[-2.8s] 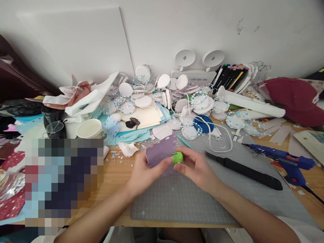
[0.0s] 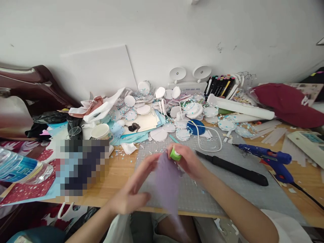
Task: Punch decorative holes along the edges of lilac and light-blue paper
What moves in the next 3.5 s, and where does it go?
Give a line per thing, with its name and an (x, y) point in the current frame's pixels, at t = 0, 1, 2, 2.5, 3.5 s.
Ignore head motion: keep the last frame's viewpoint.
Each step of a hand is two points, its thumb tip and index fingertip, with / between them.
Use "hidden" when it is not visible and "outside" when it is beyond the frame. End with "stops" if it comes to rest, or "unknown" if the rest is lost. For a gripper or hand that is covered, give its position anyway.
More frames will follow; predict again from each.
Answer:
lilac paper sheet: (168, 184) (155, 185) (156, 177) (156, 174) (157, 181)
small green craft punch: (175, 155) (151, 144) (154, 149) (153, 149) (158, 154)
left hand: (157, 189)/(160, 158) (150, 141)/(152, 139) (153, 146)/(154, 145) (156, 153)/(154, 147) (109, 138)/(103, 130)
right hand: (172, 146)/(170, 159) (161, 155)/(162, 150) (165, 154)/(168, 149) (165, 152)/(165, 149) (159, 160)/(157, 151)

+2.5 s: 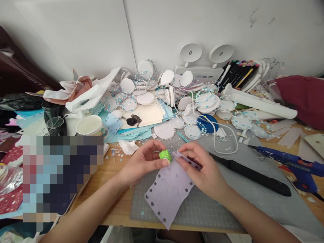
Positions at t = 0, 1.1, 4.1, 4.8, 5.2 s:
lilac paper sheet: (170, 190) (166, 192) (167, 194) (169, 192) (172, 177)
left hand: (170, 163)/(165, 152) (102, 136)/(92, 124) (100, 129)/(91, 120) (183, 159)/(179, 155) (176, 162)/(172, 147)
right hand: (179, 159)/(178, 154) (168, 165)/(164, 154) (167, 168)/(162, 156) (174, 163)/(172, 146) (182, 155)/(195, 166)

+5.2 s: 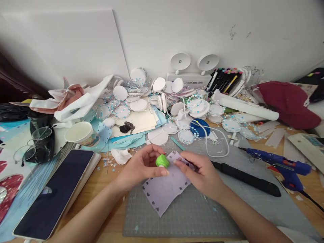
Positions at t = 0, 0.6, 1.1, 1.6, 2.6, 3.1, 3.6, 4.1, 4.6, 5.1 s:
lilac paper sheet: (166, 186) (168, 191) (169, 200) (169, 219) (168, 223) (170, 222) (169, 222) (168, 227) (162, 205) (158, 193)
small green craft punch: (162, 162) (166, 165) (165, 171) (162, 186) (166, 190) (168, 186) (168, 186) (167, 191) (174, 167) (170, 166)
left hand: (169, 171)/(165, 155) (172, 178)/(170, 165) (172, 183)/(162, 177) (169, 196)/(153, 188) (172, 203)/(158, 198) (175, 200)/(163, 196) (174, 196)/(163, 197) (170, 203)/(157, 199) (172, 187)/(169, 186) (166, 172)/(164, 175)
right hand: (175, 162)/(188, 173) (177, 162)/(177, 169) (174, 166)/(175, 176) (172, 178)/(174, 189) (169, 211)/(182, 200) (170, 209)/(182, 196) (171, 202)/(185, 195) (170, 204)/(184, 198) (174, 173)/(183, 178) (173, 176)/(169, 163)

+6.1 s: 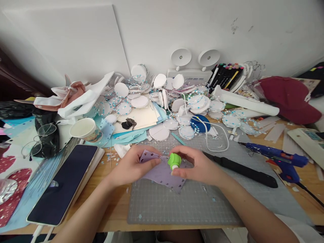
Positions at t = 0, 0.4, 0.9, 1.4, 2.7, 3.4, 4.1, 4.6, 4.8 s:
lilac paper sheet: (162, 171) (162, 170) (161, 170) (162, 171) (165, 171) (164, 196) (159, 199) (156, 192) (153, 202)
small green craft punch: (174, 161) (175, 160) (174, 158) (173, 158) (175, 156) (171, 168) (167, 171) (163, 174) (166, 173)
left hand: (160, 160)/(162, 159) (161, 159)/(162, 159) (160, 156)/(161, 157) (162, 158)/(164, 158) (165, 164)/(165, 153) (172, 183)/(162, 174) (167, 181)/(159, 177) (168, 183)/(155, 178) (160, 184)/(156, 186)
right hand: (171, 173)/(170, 158) (171, 171)/(168, 160) (169, 168)/(169, 159) (170, 169)/(173, 164) (171, 163)/(171, 158) (173, 175)/(173, 174) (170, 177)/(167, 176) (160, 183)/(159, 173) (163, 186)/(164, 170)

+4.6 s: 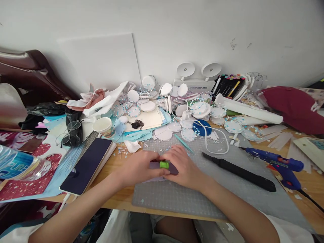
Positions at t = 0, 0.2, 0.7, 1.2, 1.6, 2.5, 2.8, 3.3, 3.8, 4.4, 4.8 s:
small green craft punch: (164, 165) (166, 163) (172, 157) (166, 166) (169, 181) (168, 180) (167, 177) (165, 183) (165, 182) (174, 158) (177, 145)
left hand: (168, 171)/(157, 168) (161, 170)/(157, 173) (161, 165)/(158, 150) (165, 174)/(164, 166) (167, 188)/(163, 182) (164, 183)/(162, 183) (161, 183)/(166, 169) (167, 192)/(159, 182) (164, 189)/(158, 186) (162, 163)/(166, 163) (157, 169)/(155, 165)
right hand: (161, 172)/(161, 163) (163, 173)/(164, 161) (170, 167)/(172, 153) (169, 175)/(165, 160) (172, 188)/(171, 183) (166, 188)/(166, 178) (170, 188)/(166, 168) (171, 196)/(163, 174) (168, 203)/(164, 177) (171, 166)/(176, 160) (181, 144)/(176, 143)

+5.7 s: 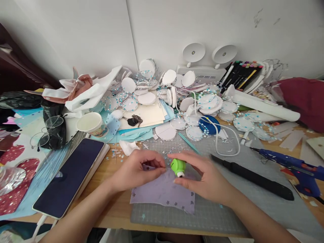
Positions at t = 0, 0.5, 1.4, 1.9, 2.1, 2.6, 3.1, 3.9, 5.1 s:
lilac paper sheet: (163, 189) (161, 190) (163, 185) (164, 186) (165, 185) (165, 191) (161, 193) (159, 165) (195, 154)
small green craft punch: (178, 167) (175, 169) (175, 170) (175, 170) (174, 168) (172, 174) (172, 174) (179, 168) (164, 175)
left hand: (164, 169)/(164, 172) (162, 171)/(164, 173) (165, 170)/(169, 174) (163, 172)/(168, 174) (170, 174)/(171, 164) (175, 187)/(164, 173) (171, 184)/(163, 176) (169, 182)/(168, 178) (168, 174)/(171, 173)
right hand: (175, 180)/(169, 158) (173, 182)/(167, 158) (171, 184)/(168, 167) (171, 179)/(168, 171) (171, 176)/(169, 170) (173, 180)/(174, 180) (174, 181)/(176, 183) (172, 174)/(172, 162) (201, 153)/(196, 148)

